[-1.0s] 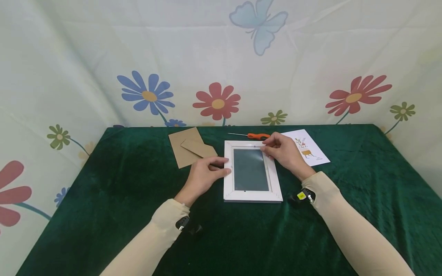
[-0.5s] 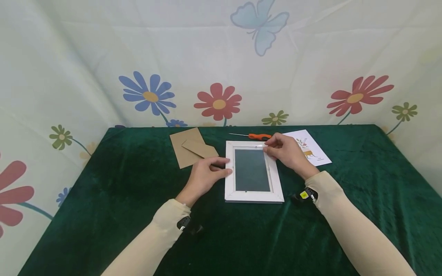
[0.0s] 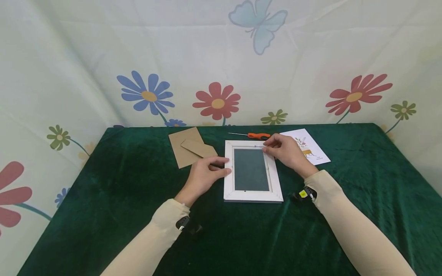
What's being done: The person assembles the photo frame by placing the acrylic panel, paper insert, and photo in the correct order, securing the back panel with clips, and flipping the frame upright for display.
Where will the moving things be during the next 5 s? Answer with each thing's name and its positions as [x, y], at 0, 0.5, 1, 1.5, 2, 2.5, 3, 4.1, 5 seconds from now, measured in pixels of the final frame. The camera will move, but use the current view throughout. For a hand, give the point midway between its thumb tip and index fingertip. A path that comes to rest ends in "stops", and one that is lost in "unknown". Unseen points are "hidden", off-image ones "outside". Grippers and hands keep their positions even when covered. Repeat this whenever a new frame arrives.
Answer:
right hand: [259, 147] [259, 148] [258, 148] [259, 148] [262, 145] [271, 137] [284, 130] [305, 134] [307, 142]

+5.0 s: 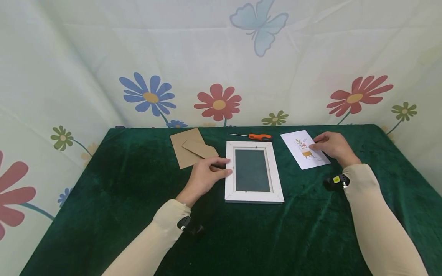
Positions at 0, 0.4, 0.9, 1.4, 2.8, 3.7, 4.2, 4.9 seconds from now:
photo print with plant illustration: [305, 150] [304, 148] [305, 143] [307, 139] [285, 162] [282, 159] [278, 163] [277, 162]
right hand: [307, 143] [307, 143] [312, 135] [314, 127] [291, 142] [287, 139] [283, 142] [282, 142]

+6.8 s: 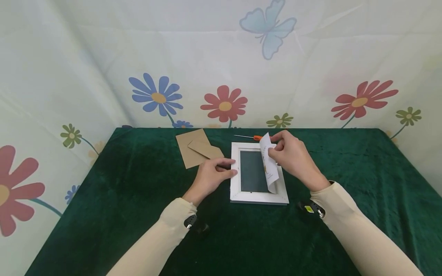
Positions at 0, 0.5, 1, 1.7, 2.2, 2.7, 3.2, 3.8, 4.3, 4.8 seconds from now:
photo print with plant illustration: [269, 163] [266, 168] [264, 172] [262, 177] [260, 179] [257, 180] [256, 182] [256, 184] [258, 171] [258, 171]
right hand: [266, 145] [258, 151] [253, 154] [246, 157] [242, 161] [239, 162] [236, 166] [235, 167] [244, 157] [261, 145]

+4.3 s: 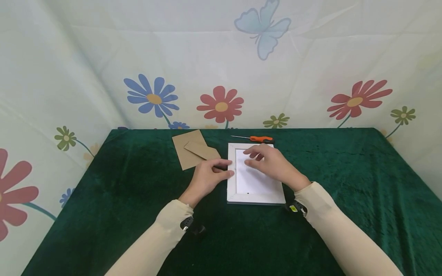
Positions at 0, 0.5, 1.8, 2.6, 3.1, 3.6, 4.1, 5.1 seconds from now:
left hand: [228, 167] [228, 167] [228, 167] [228, 167] [228, 167] [221, 156] [208, 140] [179, 127]
right hand: [240, 158] [257, 146] [270, 148] [267, 151] stops

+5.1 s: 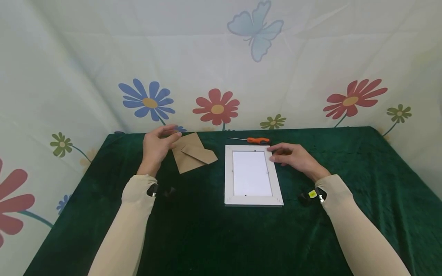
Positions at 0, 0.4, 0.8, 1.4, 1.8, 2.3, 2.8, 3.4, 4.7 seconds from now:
left hand: [175, 130] [170, 132] [169, 135] [170, 140] [170, 141] [170, 143] [170, 144] [169, 140] [171, 127]

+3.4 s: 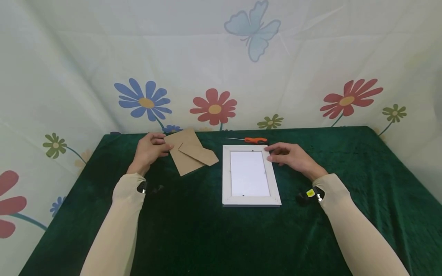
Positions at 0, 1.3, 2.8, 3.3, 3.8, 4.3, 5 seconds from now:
brown back panel with stand: [188, 152] [190, 144] [227, 153] [236, 158] [245, 164] [247, 166] [249, 168]
left hand: [166, 140] [168, 127] [207, 133] [215, 136] [224, 142] [227, 145] [229, 147]

